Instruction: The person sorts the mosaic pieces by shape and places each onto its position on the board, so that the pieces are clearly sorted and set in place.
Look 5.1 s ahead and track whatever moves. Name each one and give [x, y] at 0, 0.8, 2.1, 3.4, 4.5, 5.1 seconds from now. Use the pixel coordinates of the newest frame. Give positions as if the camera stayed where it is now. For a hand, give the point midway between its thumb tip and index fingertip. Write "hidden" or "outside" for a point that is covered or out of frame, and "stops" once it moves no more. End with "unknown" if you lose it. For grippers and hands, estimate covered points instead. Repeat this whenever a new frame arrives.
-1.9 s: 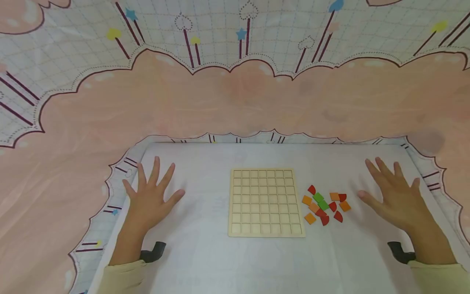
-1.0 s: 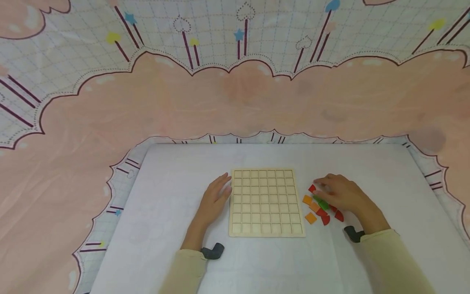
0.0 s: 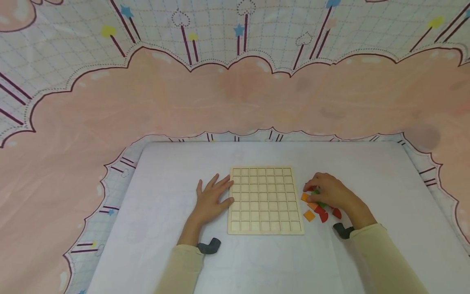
orange square tile: [305, 198] [306, 198] [258, 184] [236, 188] stops
right hand: [300, 197] [304, 197] [252, 182] [232, 186] [235, 186] [256, 187]

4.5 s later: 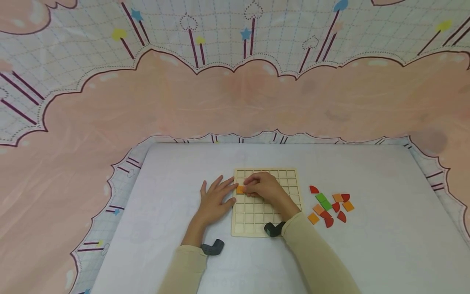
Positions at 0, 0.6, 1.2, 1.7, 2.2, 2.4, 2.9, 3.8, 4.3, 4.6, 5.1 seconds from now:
green square tile: [321, 198] [321, 198] [321, 198] [321, 198] [321, 198] [320, 198] [321, 199] [309, 196] [285, 193] [273, 192] [253, 190]
right hand: [239, 187] [260, 188] [301, 189] [315, 194] [316, 199] [316, 198] [318, 199] [305, 195] [282, 192] [270, 190] [251, 187]

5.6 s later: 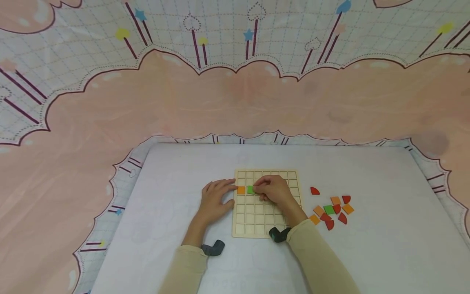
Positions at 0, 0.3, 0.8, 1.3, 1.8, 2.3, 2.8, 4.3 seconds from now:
right hand: [248, 187] [248, 188] [247, 188] [248, 189] [248, 189] [253, 191] [282, 193] [311, 209]

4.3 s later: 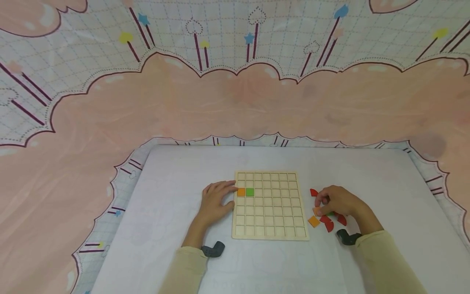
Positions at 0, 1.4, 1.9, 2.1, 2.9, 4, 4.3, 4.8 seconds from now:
peach square tile: [317, 211] [293, 200] [279, 197] [273, 195] [259, 192] stops
right hand: [311, 211] [289, 199] [274, 195] [269, 194] [256, 191] stops

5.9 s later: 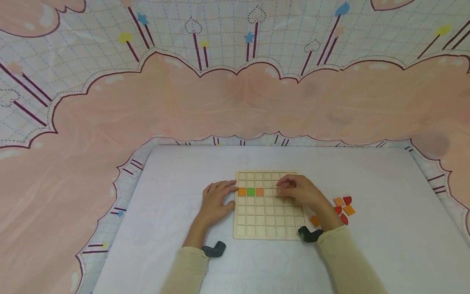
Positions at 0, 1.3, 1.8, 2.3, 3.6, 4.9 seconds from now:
orange square tile: [314, 220] [314, 220] [313, 217] [315, 215] [281, 197] [268, 192]
right hand: [272, 189] [308, 218] [308, 215] [311, 213] [276, 194] [265, 189]

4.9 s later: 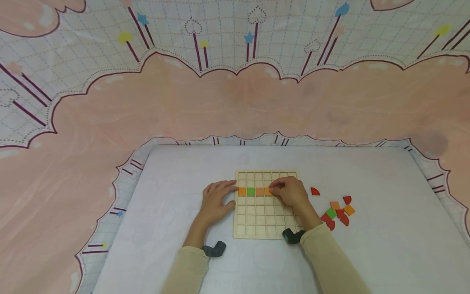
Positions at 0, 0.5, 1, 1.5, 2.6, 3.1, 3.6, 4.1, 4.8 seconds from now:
peach square tile: [335, 206] [335, 206] [335, 206] [335, 206] [335, 206] [335, 205] [336, 205] [333, 204] [306, 195]
right hand: [265, 189] [266, 189] [266, 190] [270, 190] [327, 200] [330, 205] [332, 206] [329, 203] [302, 194]

